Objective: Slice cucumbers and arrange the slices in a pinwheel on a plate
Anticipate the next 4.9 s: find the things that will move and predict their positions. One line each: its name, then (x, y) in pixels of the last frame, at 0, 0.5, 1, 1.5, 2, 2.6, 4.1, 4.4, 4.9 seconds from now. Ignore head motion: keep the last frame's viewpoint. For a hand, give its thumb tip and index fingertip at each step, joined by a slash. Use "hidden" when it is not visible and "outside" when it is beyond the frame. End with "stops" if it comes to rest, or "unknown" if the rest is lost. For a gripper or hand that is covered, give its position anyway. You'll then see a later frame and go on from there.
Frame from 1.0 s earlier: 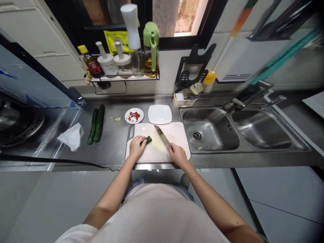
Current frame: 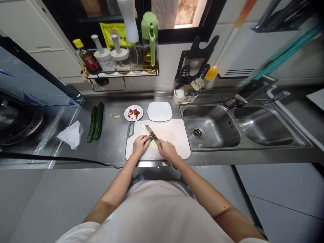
right hand: (160, 144)/(160, 144) (159, 145)/(159, 144) (163, 150)/(162, 150) (161, 148)/(160, 148) (162, 148)/(161, 148) (159, 144)/(156, 143) (160, 146)/(157, 145) (158, 144)/(155, 143) (160, 147)/(157, 146)

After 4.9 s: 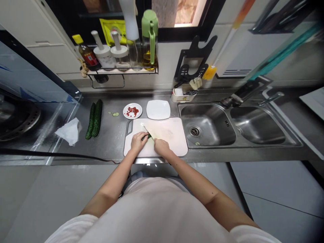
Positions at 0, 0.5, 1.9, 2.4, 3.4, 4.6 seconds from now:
kitchen knife with black handle: (153, 138) hidden (153, 138) (156, 142) (157, 144) (166, 142)
left hand: (147, 136)/(149, 134) (148, 136)/(149, 134) (147, 136)/(149, 134) (147, 135)/(149, 134) (147, 135)/(148, 133) (158, 138)/(158, 136)

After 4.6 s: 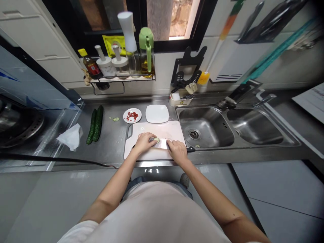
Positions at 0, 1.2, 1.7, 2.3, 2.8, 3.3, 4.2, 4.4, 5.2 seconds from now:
kitchen knife with black handle: (165, 144) (169, 142) (169, 141) (164, 138) (157, 137) (155, 140) (153, 141) (154, 143) (155, 144)
round cucumber slice: (157, 140) (137, 127) stops
left hand: (157, 140)/(157, 138) (135, 126)/(135, 125) (137, 127)/(138, 127) (140, 133)/(141, 132) (146, 139)/(148, 137) stops
right hand: (169, 147)/(167, 141) (175, 146)/(174, 141) (174, 146)/(173, 141) (170, 143)/(169, 140) (160, 143)/(160, 142) (158, 145)/(158, 145) (156, 147)/(157, 146) (157, 148)/(157, 148) (158, 149)/(157, 149)

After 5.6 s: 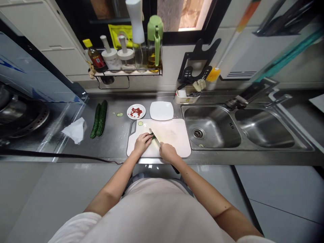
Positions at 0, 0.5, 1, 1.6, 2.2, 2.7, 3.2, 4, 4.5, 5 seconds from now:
kitchen knife with black handle: (158, 142) (157, 140) (159, 143) (159, 145) (158, 143) (157, 143) (159, 145) (156, 141) (160, 148) (167, 147)
right hand: (162, 148)/(160, 148) (160, 145)/(159, 145) (162, 148)/(161, 148) (162, 149)/(161, 149) (161, 148)/(160, 147) (161, 147)/(159, 146) (162, 150)/(161, 150) (159, 146)/(159, 145) (164, 153)/(163, 152) (172, 151)/(171, 149)

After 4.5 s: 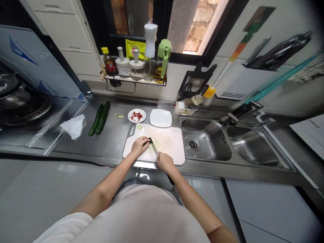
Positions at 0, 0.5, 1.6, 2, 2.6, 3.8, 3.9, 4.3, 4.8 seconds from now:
kitchen knife with black handle: (156, 152) (163, 151) (165, 151) (166, 151) (166, 150) (167, 147) (167, 147) (163, 142) (156, 144)
round cucumber slice: hidden (157, 143) (153, 139) (144, 131) (142, 127) stops
left hand: (148, 142)/(150, 141) (147, 140)/(148, 138) (152, 138)/(150, 139) (143, 131)/(142, 132) (139, 127)/(139, 127) (140, 129)/(138, 129) (140, 132)/(139, 131) (147, 141)/(146, 140) (149, 144)/(150, 140)
right hand: (160, 157)/(159, 157) (167, 156)/(166, 154) (169, 155)/(167, 148) (171, 156)/(169, 149) (172, 155)/(170, 149) (172, 152)/(170, 148) (171, 151)/(169, 148) (166, 148)/(165, 147) (158, 149)/(158, 149)

